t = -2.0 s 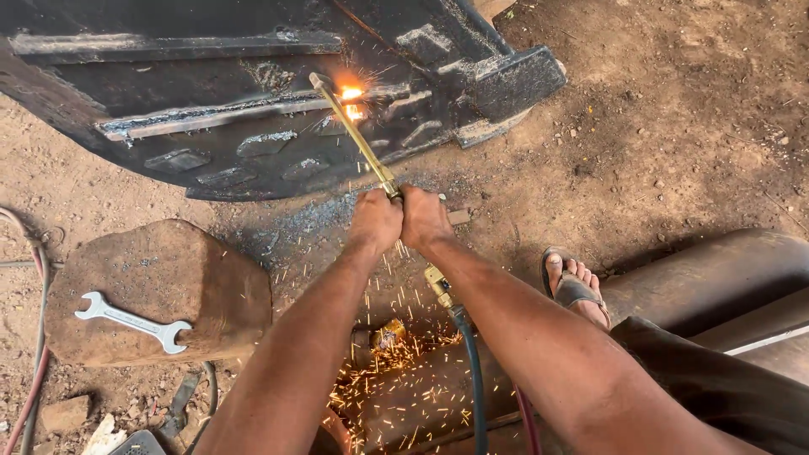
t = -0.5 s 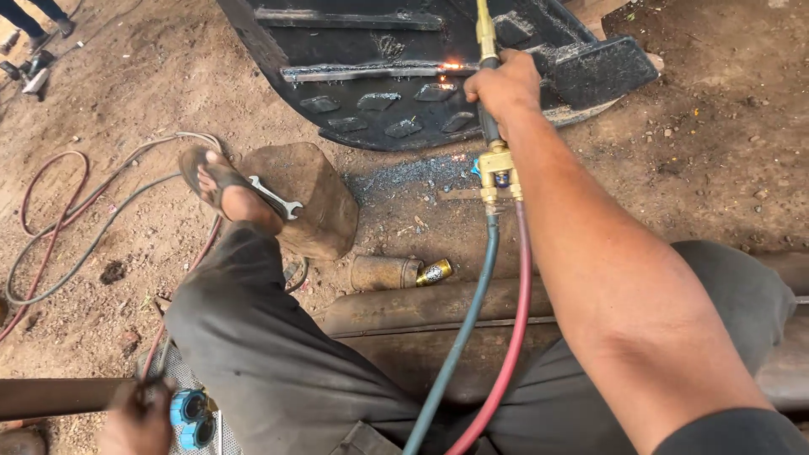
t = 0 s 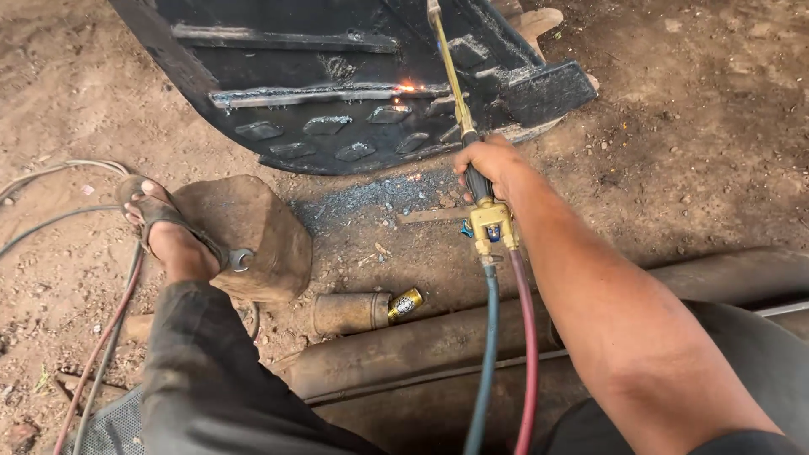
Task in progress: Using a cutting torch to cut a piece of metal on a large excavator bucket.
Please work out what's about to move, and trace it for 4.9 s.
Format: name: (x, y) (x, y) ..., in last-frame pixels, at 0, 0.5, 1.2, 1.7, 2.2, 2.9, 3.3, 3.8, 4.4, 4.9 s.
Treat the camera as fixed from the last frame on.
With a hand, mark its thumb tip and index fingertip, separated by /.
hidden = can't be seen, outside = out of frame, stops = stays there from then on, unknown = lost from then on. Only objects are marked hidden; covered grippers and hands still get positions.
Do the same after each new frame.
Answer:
brass cutting torch: (470, 139) (448, 185) (450, 199) (444, 200) (446, 206) (469, 181) (458, 219) (452, 215) stops
right hand: (457, 168)/(460, 161) (450, 213)/(457, 201) (446, 211)/(458, 210) (439, 212)/(451, 212) (447, 214)/(455, 214) (470, 197)/(471, 200) (466, 228)/(472, 226) (451, 225)/(456, 225) (450, 226)/(466, 220) (450, 230)/(467, 224)

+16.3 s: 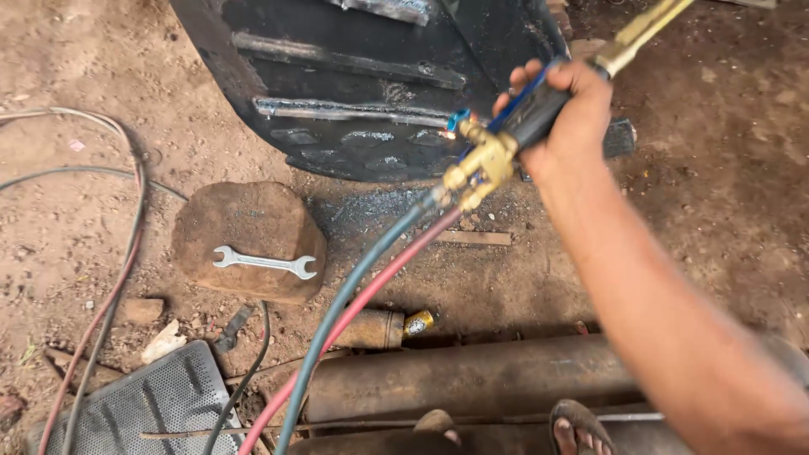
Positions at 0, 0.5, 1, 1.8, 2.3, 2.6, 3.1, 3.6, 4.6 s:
brass cutting torch: (584, 78) (562, 101) (461, 181) (454, 195) (457, 191) (457, 198) (464, 195) stops
red and blue-green gas hoses: (339, 316) (339, 316) (540, 210) (625, 274) stops
right hand: (559, 71)/(546, 67) (530, 107)/(545, 104) (460, 202)/(467, 200) (458, 216)/(460, 209) (458, 211)/(464, 205) (458, 205)/(465, 199) (459, 212)/(466, 206) (460, 209)/(467, 208) (463, 215)/(468, 212)

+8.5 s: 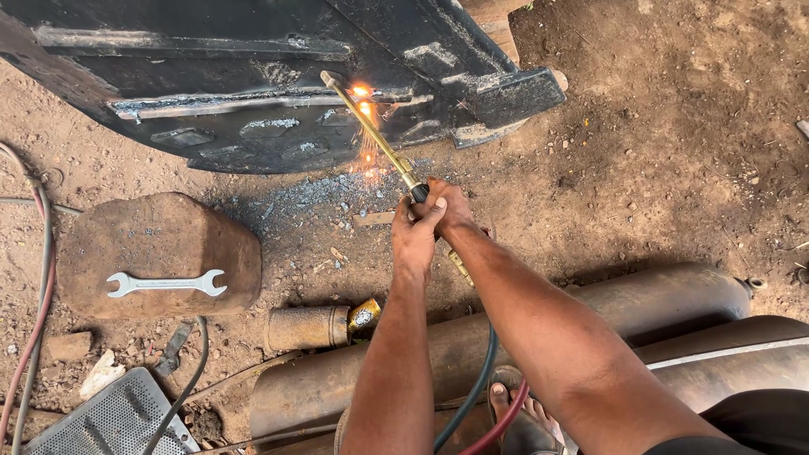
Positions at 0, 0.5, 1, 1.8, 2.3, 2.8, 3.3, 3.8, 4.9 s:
brass cutting torch: (417, 190) (417, 190) (418, 190) (417, 191) (417, 191) (418, 191) (418, 193) (417, 192) (404, 222)
left hand: (444, 203)/(405, 198) (443, 202)/(406, 196) (443, 203)/(415, 195) (445, 204)/(410, 197) (443, 203)/(410, 196) (445, 203)/(412, 198) (443, 204)/(417, 195) (444, 204)/(417, 196) (407, 217)/(417, 239)
right hand: (416, 209)/(428, 203) (415, 208)/(427, 202) (416, 210)/(428, 203) (416, 210)/(428, 203) (417, 209)/(429, 202) (417, 211)/(430, 203) (418, 210)/(428, 204) (417, 210)/(428, 204) (422, 239)/(427, 237)

